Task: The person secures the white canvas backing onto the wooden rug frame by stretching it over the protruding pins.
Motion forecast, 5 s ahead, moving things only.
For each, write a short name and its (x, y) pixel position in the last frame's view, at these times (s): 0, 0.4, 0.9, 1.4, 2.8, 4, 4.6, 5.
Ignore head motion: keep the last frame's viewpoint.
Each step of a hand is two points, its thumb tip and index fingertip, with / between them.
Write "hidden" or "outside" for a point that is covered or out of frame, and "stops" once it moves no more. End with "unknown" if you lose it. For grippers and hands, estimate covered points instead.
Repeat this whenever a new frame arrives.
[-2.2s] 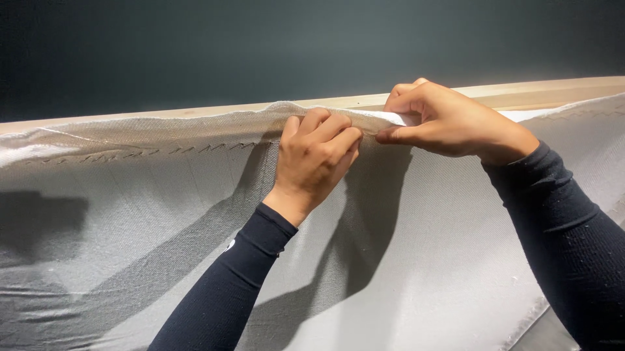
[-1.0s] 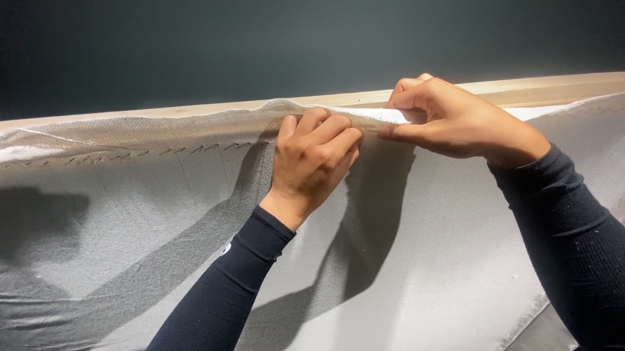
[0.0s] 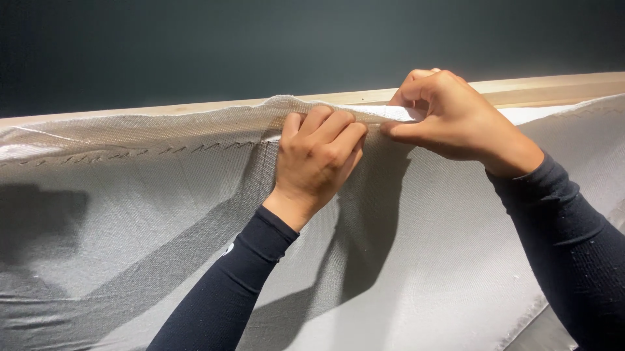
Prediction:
white canvas backing cloth: (342, 229) (342, 229) (340, 225) (335, 226) (335, 227) (335, 228) (333, 224) (328, 227)
left hand: (360, 138)/(356, 134) (372, 141)/(370, 129) (365, 137)/(362, 135) (359, 135)/(354, 135) (359, 140)/(351, 145) (360, 138)/(351, 143) (364, 141)/(364, 136) (356, 143)/(351, 140)
right hand: (387, 132)/(397, 119) (384, 107)/(390, 112) (386, 124)/(398, 109) (381, 142)/(396, 119) (385, 140)/(399, 143) (388, 137)/(398, 129) (378, 119)/(389, 112) (371, 145)/(393, 126)

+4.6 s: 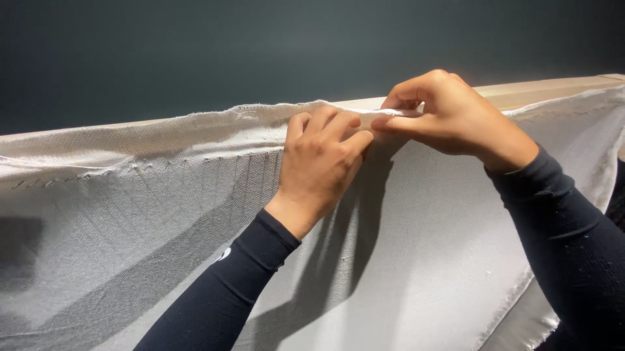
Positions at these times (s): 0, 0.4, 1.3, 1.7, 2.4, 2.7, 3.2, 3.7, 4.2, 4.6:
left hand: (363, 145)/(363, 141) (356, 148)/(351, 144) (356, 146)/(347, 150) (354, 145)/(347, 149) (361, 149)/(355, 140) (361, 146)/(360, 142) (357, 144)/(347, 148) stops
right hand: (376, 124)/(385, 117) (369, 149)/(387, 131) (377, 142)/(382, 141) (375, 140)/(384, 143) (373, 134)/(398, 124) (371, 121)/(381, 122) (373, 151)/(395, 139) (382, 147)/(393, 148) (383, 143)/(387, 142) (380, 142)/(394, 140)

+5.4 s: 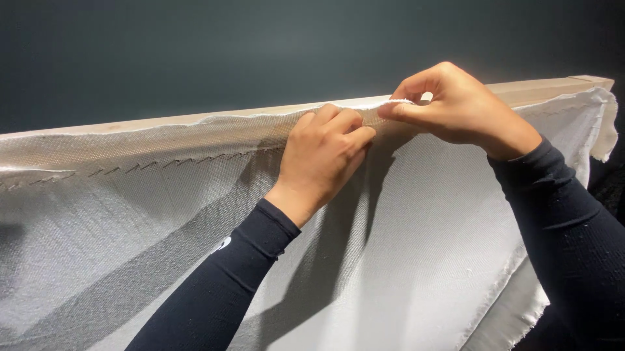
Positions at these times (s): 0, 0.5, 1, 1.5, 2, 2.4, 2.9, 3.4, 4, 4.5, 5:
white canvas backing cloth: (328, 227) (325, 229) (310, 234) (304, 232) (304, 233) (306, 233) (311, 235) (310, 232) stops
left hand: (364, 144)/(365, 140) (361, 146)/(363, 140) (330, 152)/(327, 148) (311, 152)/(311, 146) (314, 145)/(312, 137) (319, 144)/(312, 144) (325, 145)/(318, 144) (326, 145)/(320, 144) (328, 142)/(320, 138) stops
right hand: (385, 111)/(388, 113) (373, 105)/(387, 103) (352, 132)/(364, 126) (342, 132)/(354, 137) (340, 142)/(348, 131) (346, 140)/(348, 140) (348, 135)/(352, 137) (348, 136)/(356, 137) (347, 130)/(366, 127) (356, 142)/(361, 126) (346, 138)/(353, 135)

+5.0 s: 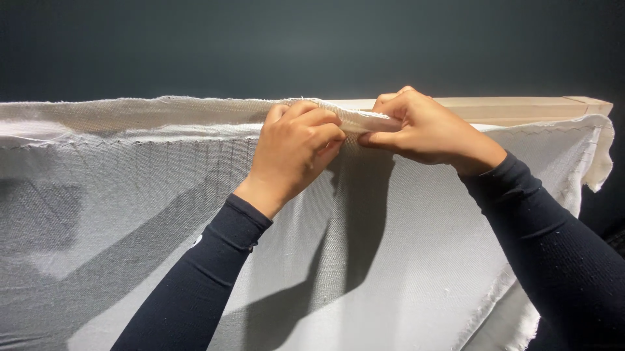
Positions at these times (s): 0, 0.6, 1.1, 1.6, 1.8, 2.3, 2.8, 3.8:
left hand: (341, 142)/(337, 142) (341, 145)/(339, 140) (342, 146)/(338, 144) (343, 145)/(339, 144) (344, 143)/(340, 143) (347, 147)/(341, 145) (349, 149)/(348, 135) (345, 146)/(347, 134)
right hand: (358, 142)/(366, 140) (362, 135)/(369, 137) (362, 140)/(374, 144) (365, 136)/(376, 142) (366, 133)/(375, 137) (369, 137)/(380, 138) (358, 128)/(391, 123) (369, 143)/(379, 128)

